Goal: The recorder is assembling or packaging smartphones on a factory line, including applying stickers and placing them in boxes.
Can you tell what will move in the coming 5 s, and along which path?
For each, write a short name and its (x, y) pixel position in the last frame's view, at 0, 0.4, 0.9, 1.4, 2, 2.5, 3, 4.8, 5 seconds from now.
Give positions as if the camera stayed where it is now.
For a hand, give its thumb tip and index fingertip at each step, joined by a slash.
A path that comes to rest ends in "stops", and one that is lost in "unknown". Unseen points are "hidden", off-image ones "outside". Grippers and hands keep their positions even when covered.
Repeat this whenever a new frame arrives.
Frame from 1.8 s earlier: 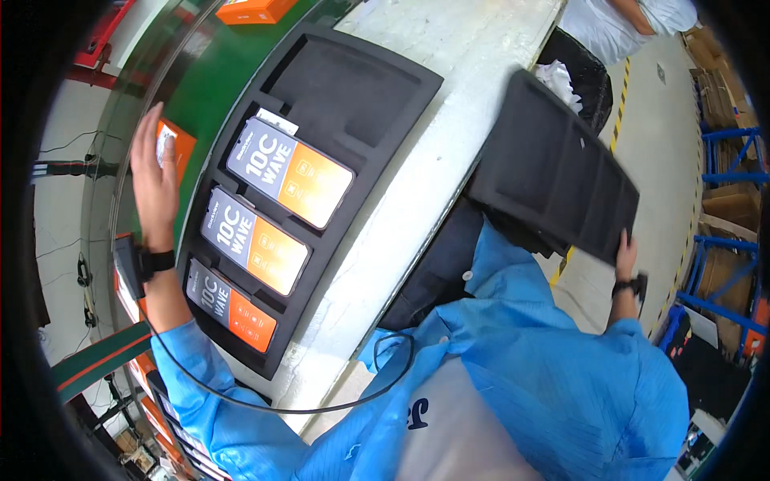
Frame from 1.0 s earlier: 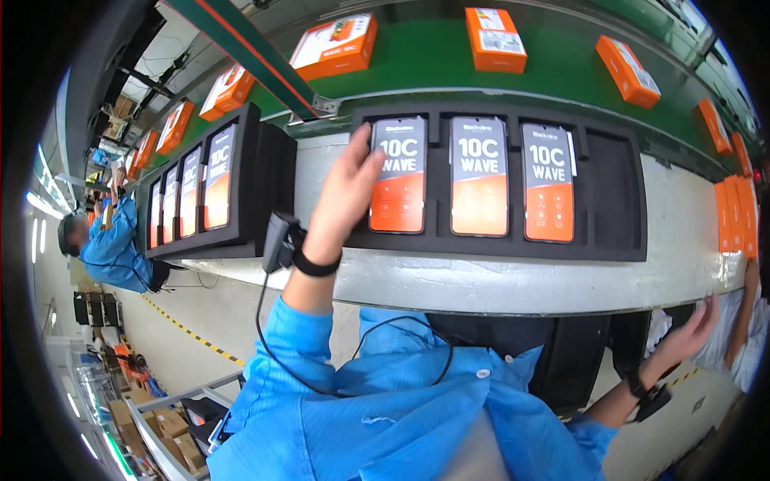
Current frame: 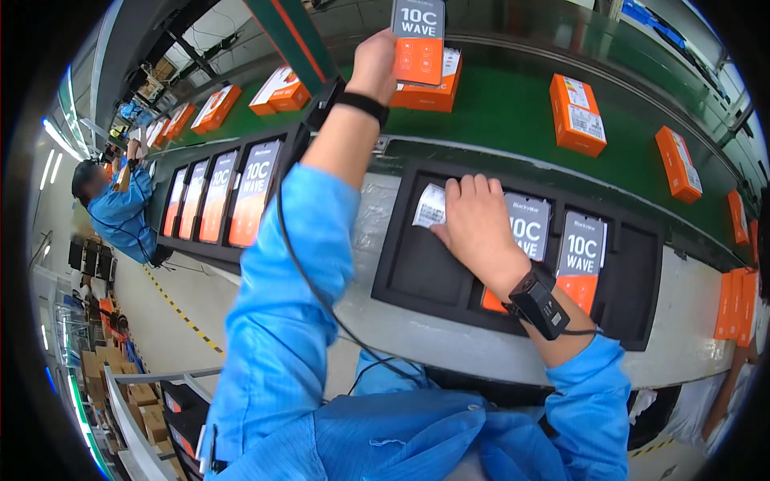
smartphone with 10C WAVE film: (419, 38) (376, 54) (405, 67) hidden hidden hidden hidden hidden hidden
white barcode label: (431, 207) (416, 212) (422, 211) (420, 213) (413, 215) (407, 213) (410, 215) (495, 73) (495, 73)
orange box lid: (438, 82) (438, 82) (467, 70) (452, 28) (455, 56) (447, 53) (471, 72) (493, 82) (493, 82)
orange box base: (372, 83) (372, 83) (372, 83) (372, 83) (372, 83) (372, 83) (475, 97) hidden hidden
left hand: (396, 33)/(409, 28) (373, 46)/(371, 49) (469, 75)/(439, 60) (453, 54)/(438, 22) (454, 70)/(442, 46) (448, 62)/(433, 42) (482, 77)/(466, 57) (467, 271)/(473, 244) (482, 240)/(482, 233)
right hand: (443, 228)/(457, 193) (439, 232)/(448, 202) (434, 230)/(440, 202) (433, 230)/(441, 202) (434, 230)/(439, 200) (439, 221)/(438, 194) (446, 213)/(444, 197) (566, 147)/(561, 140) (565, 155)/(560, 150)

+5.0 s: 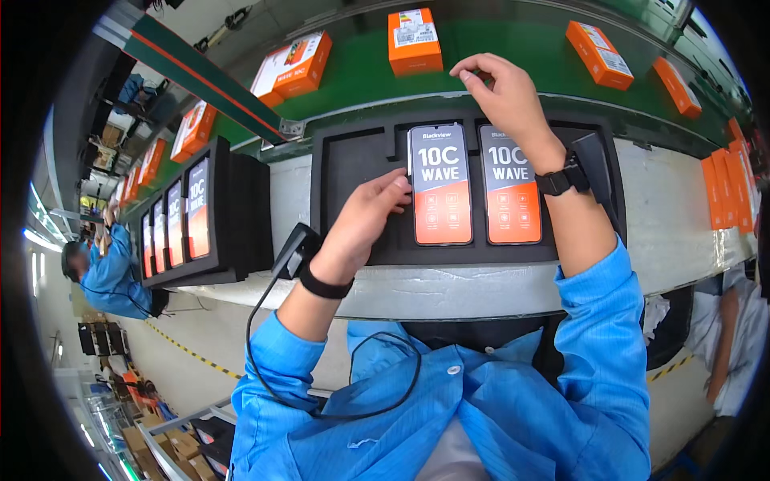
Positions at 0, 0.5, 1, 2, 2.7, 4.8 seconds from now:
smartphone with 10C WAVE film: (440, 184) (434, 186) (440, 180) (303, 68) hidden hidden
white barcode label: hidden hidden hidden (433, 170) (436, 171) (478, 36)
orange box lid: (303, 63) (303, 63) (303, 63) (303, 63) (346, 26) (474, 40)
left hand: (403, 182)/(411, 179) (408, 174)/(427, 187) (404, 172)/(418, 172) (276, 55)/(278, 63) (363, 37)/(342, 19) (369, 44)/(395, 31)
right hand: (465, 75)/(460, 73) (472, 77)/(468, 77) (482, 85)/(475, 86) (451, 193)/(440, 157) (455, 189)/(442, 150) (564, 55)/(564, 53)

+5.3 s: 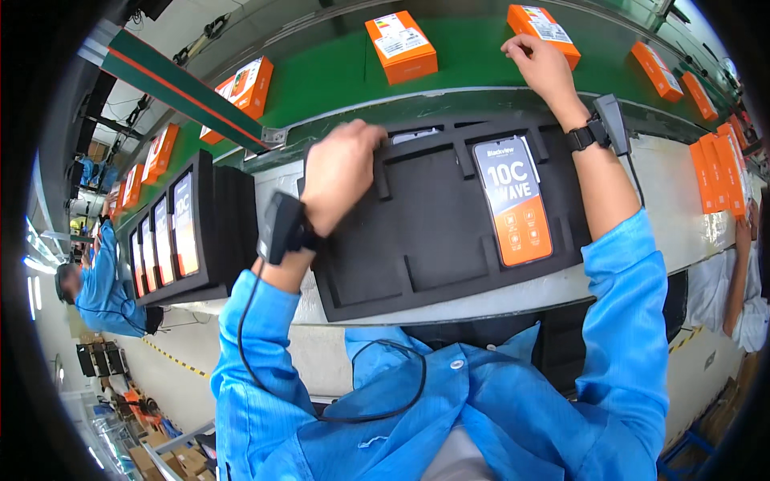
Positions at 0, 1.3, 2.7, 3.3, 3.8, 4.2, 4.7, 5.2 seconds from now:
black foam tray: (448, 216) (370, 188) stops
smartphone with 10C WAVE film: (513, 200) (471, 154) (258, 88) (248, 91) hidden hidden hidden hidden
white barcode label: hidden (507, 133) (450, 149) (424, 172) (402, 172) (395, 176) (391, 187) (398, 182)
orange box lid: (249, 88) (249, 88) (249, 88) (297, 61) (237, 79) (252, 76) (267, 77) (277, 74)
orange box base: (218, 114) (218, 114) (218, 114) (218, 114) (218, 114) (246, 98) (265, 96) hidden
left hand: (376, 151)/(384, 134) (433, 136)/(451, 142) (237, 88)/(235, 93) (325, 68)/(298, 59) (250, 77)/(238, 67) (267, 81)/(252, 65) (272, 75)/(257, 66) (272, 66)/(273, 62)
right hand: (514, 46)/(510, 47) (531, 103)/(525, 97) (467, 174)/(457, 128) (435, 170)/(441, 140) (413, 159)/(416, 141) (403, 162)/(405, 144) (396, 173)/(389, 150) (398, 169)/(391, 148)

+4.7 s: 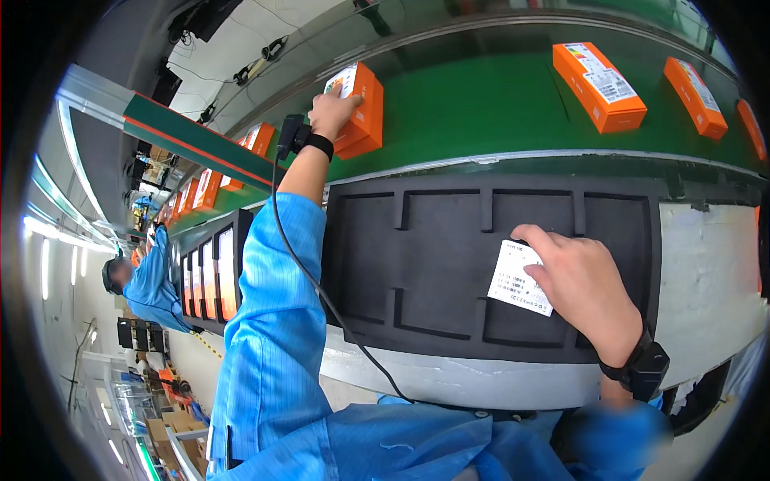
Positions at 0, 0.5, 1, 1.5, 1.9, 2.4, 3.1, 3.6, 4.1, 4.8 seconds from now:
black foam tray: (487, 267) (487, 267) (487, 267) (487, 267) (529, 257) (601, 416) (612, 419) hidden hidden hidden
smartphone with 10C WAVE film: hidden hidden hidden hidden hidden (401, 277) (401, 277) (417, 274) (347, 219) (350, 81)
white barcode label: (521, 278) (530, 273) (500, 194) (451, 107) stops
orange box lid: (355, 103) (367, 101) (440, 95) stops
left hand: (360, 101)/(340, 88) (361, 91)/(360, 86) (369, 143)/(369, 132) (380, 136)/(390, 128) (381, 137)/(393, 130) (346, 150)/(358, 141) (394, 285)/(378, 250) (400, 278)/(410, 266) (327, 234)/(339, 216) (337, 85)/(340, 92)
right hand: (535, 268)/(531, 240) (539, 265)/(536, 239) (486, 175)/(476, 151) (483, 101)/(477, 67) (672, 313)/(688, 306) outside (677, 429)/(689, 427) (447, 174)/(446, 175) (414, 235)/(409, 218) (417, 275)/(402, 241)

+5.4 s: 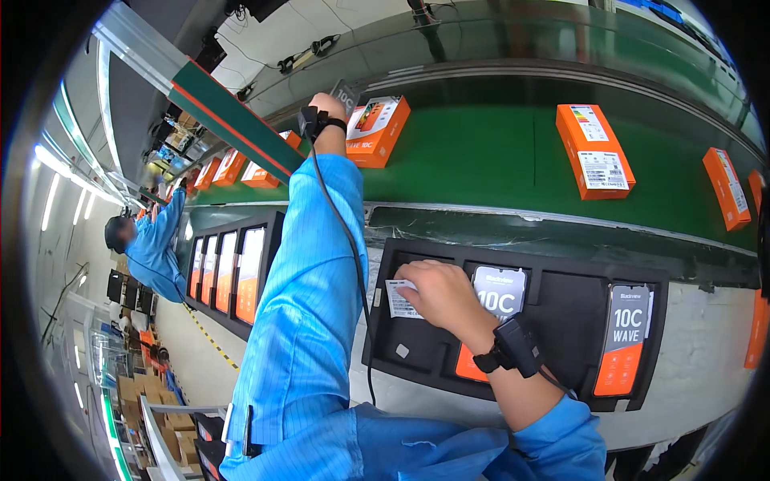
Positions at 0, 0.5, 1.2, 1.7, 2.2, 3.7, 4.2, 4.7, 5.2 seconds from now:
smartphone with 10C WAVE film: (344, 101) (344, 122) (353, 134) hidden hidden hidden hidden hidden hidden
smartphone with 10C WAVE film: (491, 319) (491, 319) (491, 319) (491, 319) (491, 319) (491, 319) (491, 319) (484, 312) (431, 303)
white barcode label: (404, 298) (401, 298) (402, 296) (399, 296) (406, 309) (473, 144) (469, 138) stops
white barcode label: hidden hidden hidden hidden hidden hidden hidden (457, 283) (476, 296)
orange box lid: (378, 130) (378, 130) (407, 127) (370, 115) (387, 129) (482, 126) stops
left hand: (327, 103)/(327, 106) (320, 118)/(319, 122) (422, 135)/(391, 119) (381, 122)/(367, 95) (401, 134)/(381, 107) (402, 144)/(408, 138) (446, 298)/(458, 269) (456, 301)/(471, 295) (408, 308)/(428, 302)
right hand: (402, 290)/(403, 280) (397, 290)/(398, 279) (397, 288)/(397, 277) (400, 287)/(399, 277) (409, 299)/(403, 285) (484, 117)/(494, 95) (634, 232)/(632, 219) (608, 237)/(601, 230) (493, 299)/(493, 276)

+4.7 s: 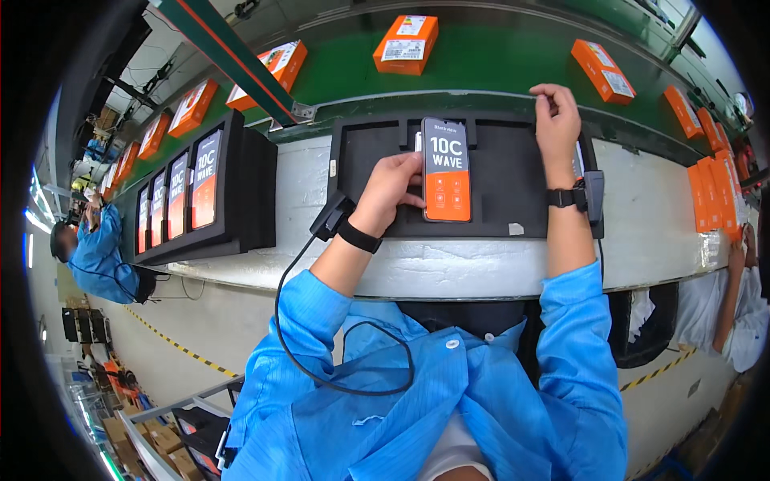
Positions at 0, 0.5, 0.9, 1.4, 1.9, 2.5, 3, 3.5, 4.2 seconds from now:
smartphone with 10C WAVE film: (446, 170) (397, 163) (413, 160) (400, 175) (395, 178) (399, 179) (405, 176) (412, 52) (253, 61)
white barcode label: (419, 144) (437, 155) (433, 140) (428, 122) (420, 129) (420, 127) (425, 123) (456, 115) (384, 126)
left hand: (422, 157)/(432, 157) (377, 171)/(394, 164) (379, 162)/(400, 152) (370, 174)/(389, 162) (363, 178)/(383, 172) (367, 178)/(387, 169) (368, 178)/(389, 167) (370, 41)/(390, 41) (268, 58)/(267, 63)
right hand: (543, 97)/(536, 92) (453, 155)/(450, 136) (428, 137)/(434, 134) (435, 136)/(434, 123) (425, 139)/(429, 126) (425, 137)/(428, 127) (431, 136)/(431, 124) (462, 116)/(462, 108) (425, 125)/(429, 117)

